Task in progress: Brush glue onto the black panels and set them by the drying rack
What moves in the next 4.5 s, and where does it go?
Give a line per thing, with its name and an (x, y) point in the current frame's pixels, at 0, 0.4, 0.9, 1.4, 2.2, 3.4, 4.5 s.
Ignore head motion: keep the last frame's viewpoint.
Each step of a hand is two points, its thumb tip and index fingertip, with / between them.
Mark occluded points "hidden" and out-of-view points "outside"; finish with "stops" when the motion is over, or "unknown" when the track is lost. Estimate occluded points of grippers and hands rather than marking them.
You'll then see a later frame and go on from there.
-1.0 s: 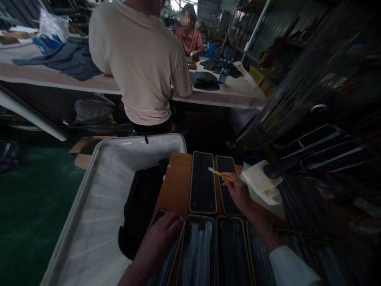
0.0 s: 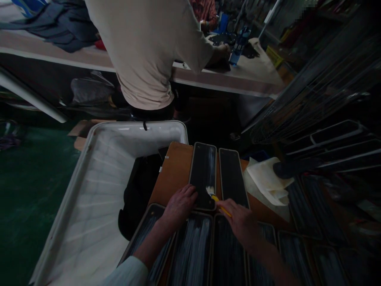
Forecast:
yellow-handled glue brush: (219, 203) (221, 167) (211, 172) (216, 181) (202, 212) (246, 159) (259, 210)
left hand: (195, 203)/(199, 197) (194, 205)/(199, 196) (194, 203)/(199, 196) (191, 203)/(196, 199) (188, 202)/(191, 202) (231, 214)/(232, 211) (230, 212)/(231, 213)
right hand: (222, 210)/(215, 205) (224, 171)/(219, 168) (213, 178)/(208, 174) (219, 188)/(214, 183) (209, 217)/(200, 213) (248, 163)/(242, 160) (264, 217)/(255, 211)

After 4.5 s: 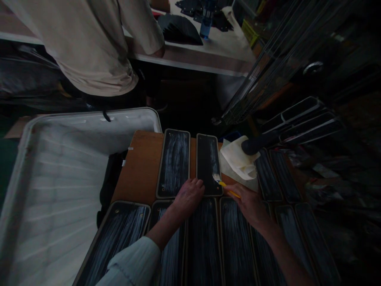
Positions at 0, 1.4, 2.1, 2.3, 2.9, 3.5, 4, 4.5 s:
yellow-handled glue brush: (226, 187) (223, 193) (221, 188) (215, 177) (212, 137) (215, 190) (209, 170) (221, 194)
right hand: (230, 192)/(223, 187) (229, 196)/(221, 192) (226, 191)/(220, 188) (219, 173)/(216, 173) (215, 141)/(212, 138) (219, 194)/(213, 192) (212, 178)/(207, 174) (228, 198)/(222, 194)

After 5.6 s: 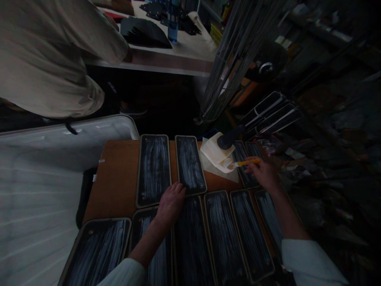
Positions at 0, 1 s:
left hand: (183, 195)/(185, 194) outside
right hand: (249, 161)/(246, 160) (222, 272)/(224, 262)

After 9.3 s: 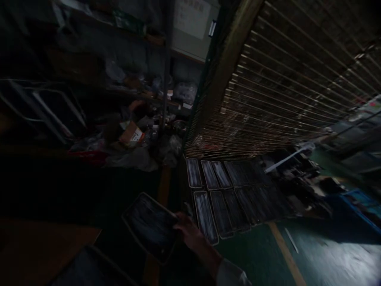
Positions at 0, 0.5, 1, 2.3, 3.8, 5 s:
black rectangular panel: (152, 226) (263, 190) (259, 170) (253, 174) stops
right hand: (174, 227)/(173, 217) (277, 194)/(274, 191) (271, 176)/(268, 175) (263, 180)/(263, 181) unknown

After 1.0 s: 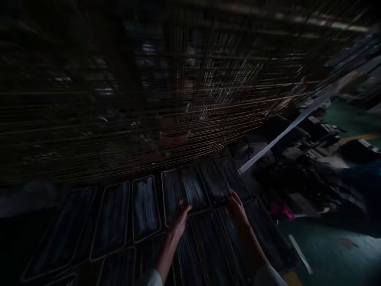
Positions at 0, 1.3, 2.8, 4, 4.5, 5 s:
left hand: (191, 205)/(188, 197) (194, 204)/(192, 196) (166, 201)/(161, 196) (165, 214)/(164, 211) unknown

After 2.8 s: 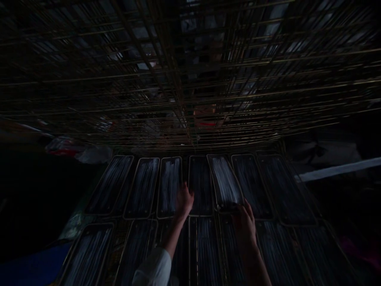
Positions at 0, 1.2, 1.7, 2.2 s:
left hand: (190, 190)/(186, 182) (188, 205)/(187, 200) unknown

